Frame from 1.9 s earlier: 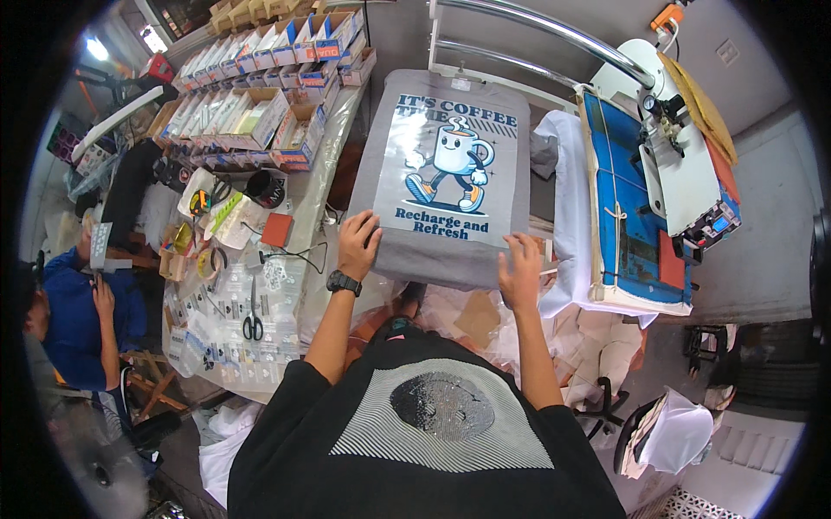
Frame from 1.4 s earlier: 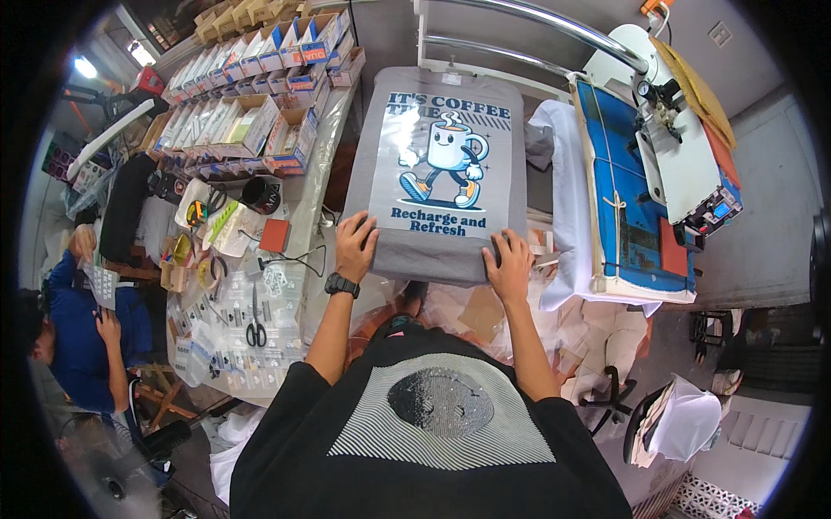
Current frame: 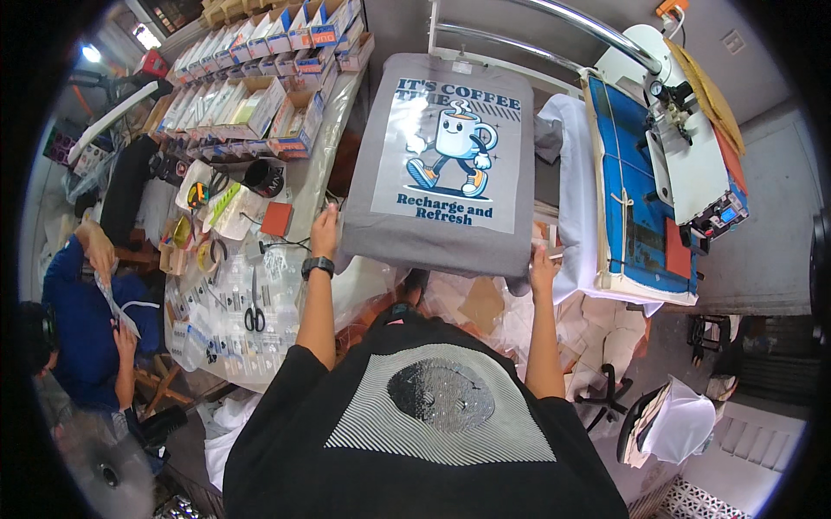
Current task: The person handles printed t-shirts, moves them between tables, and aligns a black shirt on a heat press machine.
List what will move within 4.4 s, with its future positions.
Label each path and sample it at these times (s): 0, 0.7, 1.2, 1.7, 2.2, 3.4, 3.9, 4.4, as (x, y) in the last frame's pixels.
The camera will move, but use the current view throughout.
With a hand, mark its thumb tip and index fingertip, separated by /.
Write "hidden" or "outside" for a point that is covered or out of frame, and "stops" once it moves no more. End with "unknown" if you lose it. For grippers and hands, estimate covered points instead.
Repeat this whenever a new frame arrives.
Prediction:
blue and white heat press head: (649, 184) (649, 184) (649, 184) (649, 184) (649, 184) (498, 127) (463, 133) (466, 145)
left hand: (339, 209)/(342, 209) (314, 254)/(324, 257) (318, 270)/(321, 270) (356, 351)/(354, 354) (351, 356)/(351, 355) (357, 326)/(360, 321) (369, 326)/(378, 321) (512, 309)/(514, 309)
right hand: (535, 248)/(530, 246) (540, 279)/(534, 282) (532, 306)/(529, 307) (687, 258)/(699, 255) (681, 228)/(683, 231) (531, 196)/(624, 163) (447, 181)/(513, 134) (478, 406)/(483, 395)

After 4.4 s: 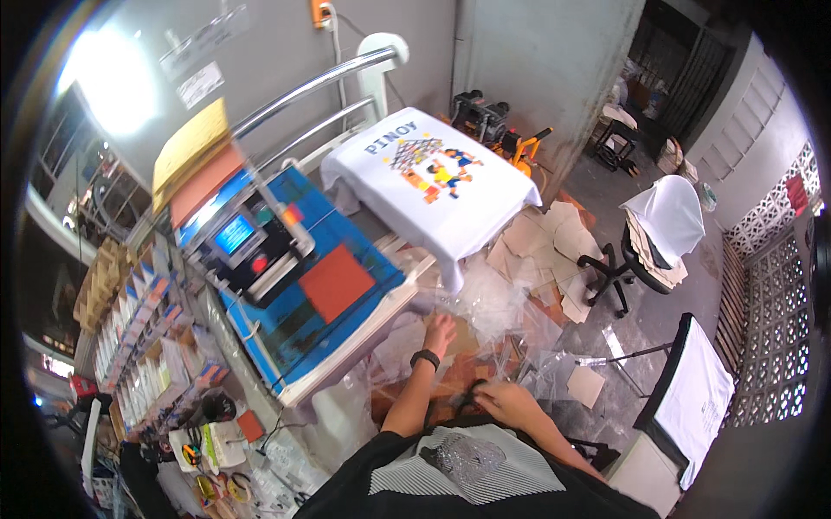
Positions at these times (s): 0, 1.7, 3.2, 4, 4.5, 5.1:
white t-shirt with Pinoy print: (428, 179) (751, 265) (705, 384) (698, 433) stops
left hand: (441, 318)/(443, 316) (726, 163)/(728, 133) (683, 298)/(678, 297) (636, 398)/(636, 394) (554, 423)/(556, 419) (423, 472)/(426, 469)
right hand: (472, 402)/(468, 392) (689, 351)/(692, 352) (631, 426)/(633, 429) (515, 370)/(510, 370) (337, 318)/(322, 324) (271, 258)/(264, 236)

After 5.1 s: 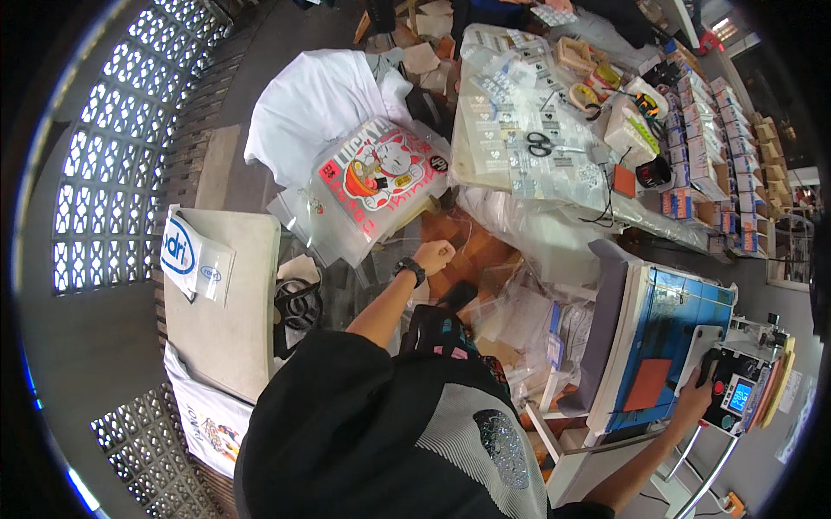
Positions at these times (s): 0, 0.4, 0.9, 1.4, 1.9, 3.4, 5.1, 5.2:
gray t-shirt with coffee mug print: (604, 318) (604, 318) (604, 318) (604, 318) (604, 318) (604, 318) (232, 413) (182, 398)
blue and white heat press head: (695, 357) (688, 357) (678, 348) (679, 343) (684, 356) (663, 476) stops
left hand: (454, 253)/(451, 255) (402, 313)/(397, 314) (455, 311)/(449, 308) (335, 381)/(332, 375) (401, 372)/(398, 368) (605, 206)/(592, 209) (171, 495)/(167, 486) (147, 500)/(137, 497)
right hand: (699, 368)/(707, 373) (707, 347)/(695, 358) (706, 324)/(703, 332) (701, 312)/(697, 317) (707, 322)/(702, 325) (608, 511)/(614, 517) (122, 288)/(124, 274) (71, 303)/(72, 294)

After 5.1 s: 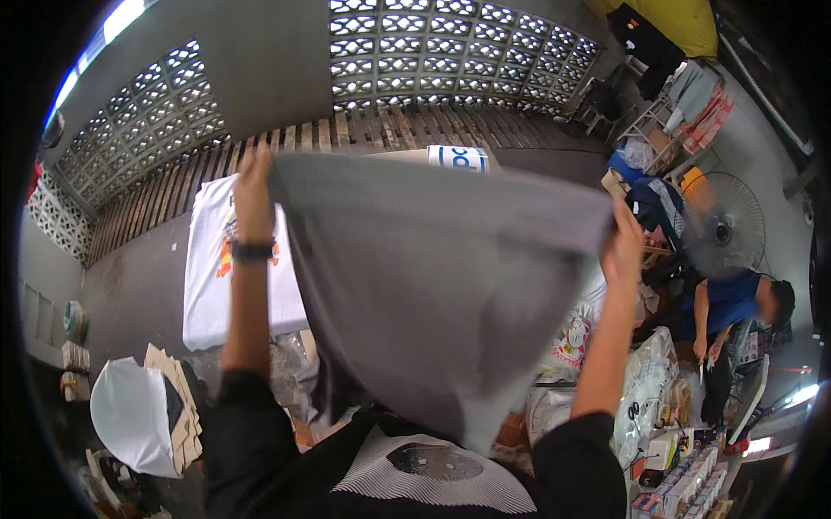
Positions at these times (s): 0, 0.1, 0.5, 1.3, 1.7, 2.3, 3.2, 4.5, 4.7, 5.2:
gray t-shirt with coffee mug print: (435, 279) (411, 203) (330, 148) (346, 236) (347, 227) stops
left hand: (255, 151)/(263, 147) (222, 95)/(228, 77) (152, 224)/(158, 218) (275, 338)/(272, 333) (438, 306)/(441, 301) (461, 241)/(451, 225) (497, 254)/(500, 238) (463, 384)/(453, 380) (452, 384)/(445, 382) (527, 327)/(526, 322)
right hand: (622, 204)/(611, 195) (604, 129)/(593, 121) (493, 168)/(486, 178) (469, 347)/(467, 352) (506, 461)/(502, 464) (516, 467)/(512, 469) (655, 276)/(660, 268) (634, 415)/(630, 408) (619, 403)/(614, 396) (592, 422)/(588, 414)

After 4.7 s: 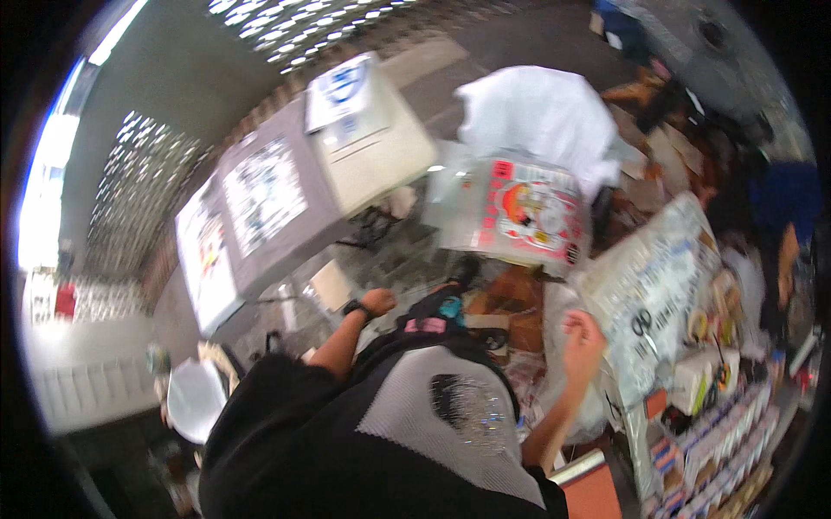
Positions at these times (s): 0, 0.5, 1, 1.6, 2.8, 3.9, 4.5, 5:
lucky cat transfer sheet: (532, 211) (532, 211) (538, 191) (473, 113) (670, 245) (667, 284) stops
plain black t-shirt: hidden hidden hidden (502, 245) (466, 407) (513, 355) (453, 377) (449, 384)
left hand: (395, 302)/(393, 301) (490, 216)/(490, 210) (508, 159)/(506, 157) (404, 107)/(402, 112) (634, 228)/(636, 213) (456, 457)/(463, 461) (509, 494)/(525, 493) (504, 472)/(523, 484)
right hand: (580, 326)/(572, 314) (549, 347)/(544, 335) (509, 283)/(506, 280) (545, 228)/(544, 243) (482, 438)/(489, 443) (470, 453)/(498, 474) (423, 472)/(429, 492) (394, 511)/outside

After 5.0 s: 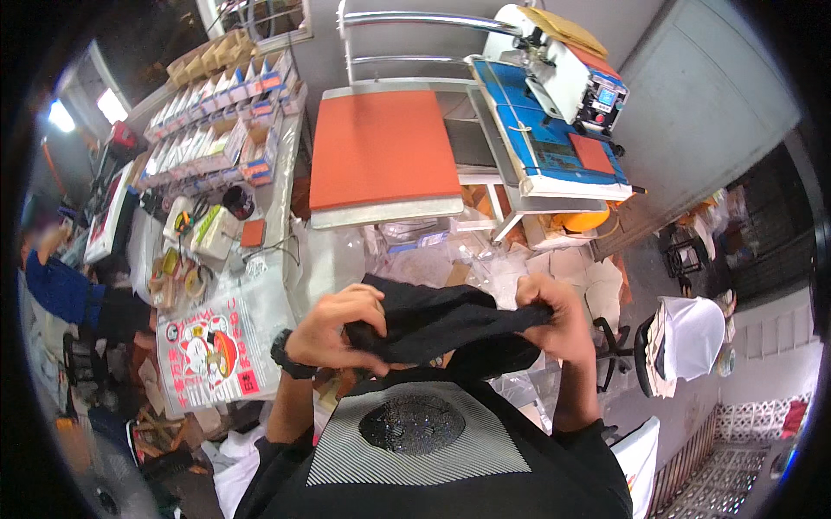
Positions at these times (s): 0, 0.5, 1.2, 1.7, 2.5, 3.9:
plain black t-shirt: (441, 327) (421, 322) (391, 274) (384, 248) (396, 247) (396, 247)
left hand: (384, 349)/(370, 329) (323, 307)/(298, 293) (215, 252)/(211, 251) (211, 157)/(210, 162) (291, 175)/(295, 178) (282, 289)/(277, 281)
right hand: (507, 326)/(524, 309) (515, 316)/(538, 303) (583, 218)/(593, 221) (537, 114)/(544, 123) (473, 160)/(474, 162) (496, 267)/(494, 263)

